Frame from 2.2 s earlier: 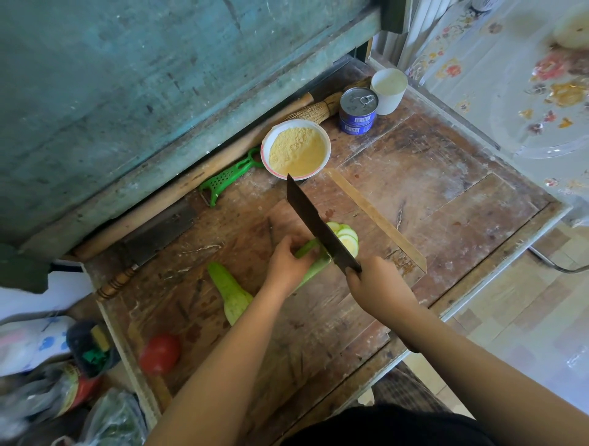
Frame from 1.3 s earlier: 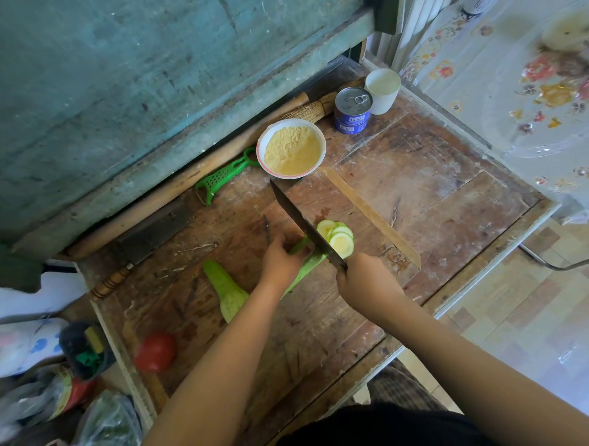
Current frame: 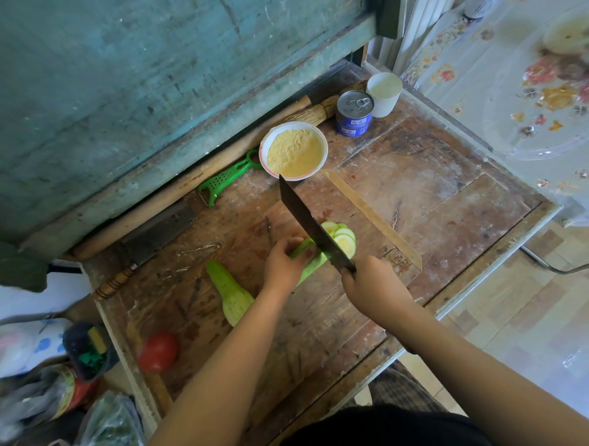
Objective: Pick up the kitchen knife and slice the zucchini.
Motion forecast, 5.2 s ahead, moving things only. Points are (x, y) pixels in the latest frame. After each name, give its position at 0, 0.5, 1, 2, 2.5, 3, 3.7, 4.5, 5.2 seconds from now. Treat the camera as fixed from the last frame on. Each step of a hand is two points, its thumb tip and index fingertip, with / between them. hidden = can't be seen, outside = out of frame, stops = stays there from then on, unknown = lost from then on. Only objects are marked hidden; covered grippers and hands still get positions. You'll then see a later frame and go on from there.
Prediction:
dark-bladed kitchen knife: (322, 236) (318, 238) (313, 237) (319, 241) (316, 240) (312, 237) (317, 237) (317, 241) (310, 237)

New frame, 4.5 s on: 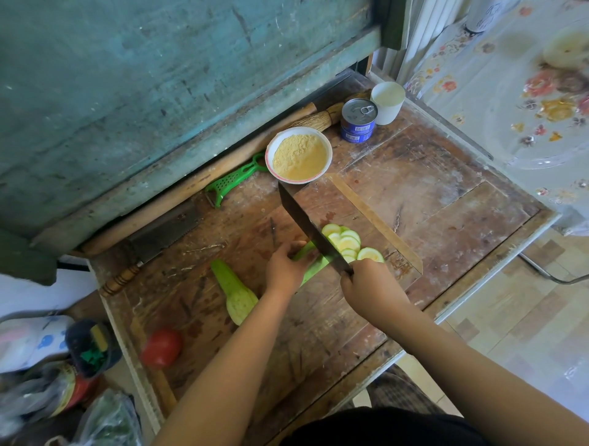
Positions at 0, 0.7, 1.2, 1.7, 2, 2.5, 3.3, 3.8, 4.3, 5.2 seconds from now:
right hand: (346, 267)/(350, 286) (341, 268)/(350, 282) (342, 267)/(350, 283) (346, 267)/(352, 285) (345, 268)/(350, 286) (343, 267)/(351, 284) (320, 252)/(337, 283) (336, 255)/(353, 288) stops

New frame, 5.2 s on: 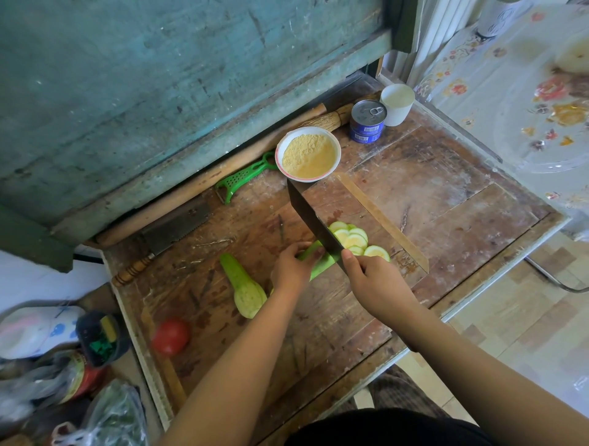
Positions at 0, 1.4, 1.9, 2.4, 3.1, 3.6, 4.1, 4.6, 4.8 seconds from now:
dark-bladed kitchen knife: (324, 235) (326, 238) (331, 242) (338, 246) (335, 243) (333, 242) (329, 241) (326, 240) (325, 239)
right hand: (342, 248)/(358, 283) (343, 252)/(360, 285) (346, 254)/(349, 279) (352, 274)/(354, 279) (352, 267)/(354, 277) (355, 269)/(360, 279) (352, 271)/(354, 280) (348, 269)/(357, 282) (347, 269)/(355, 281)

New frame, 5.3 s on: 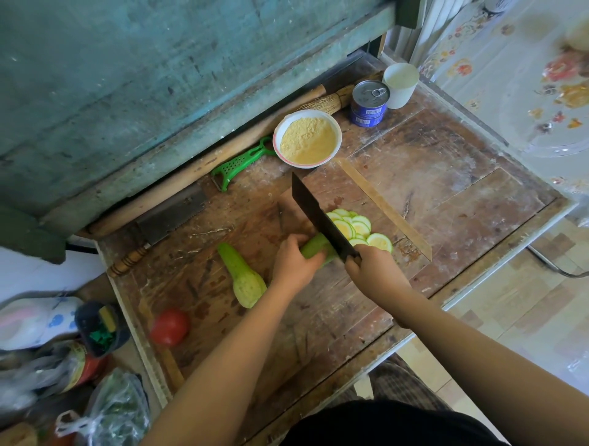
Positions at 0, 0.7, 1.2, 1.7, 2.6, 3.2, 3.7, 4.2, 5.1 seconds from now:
right hand: (350, 257)/(356, 269) (355, 262)/(358, 275) (352, 257)/(357, 272) (350, 253)/(354, 270) (353, 258)/(359, 274) (355, 259)/(361, 276) (354, 260)/(360, 276) (353, 261)/(361, 280) (350, 258)/(357, 275)

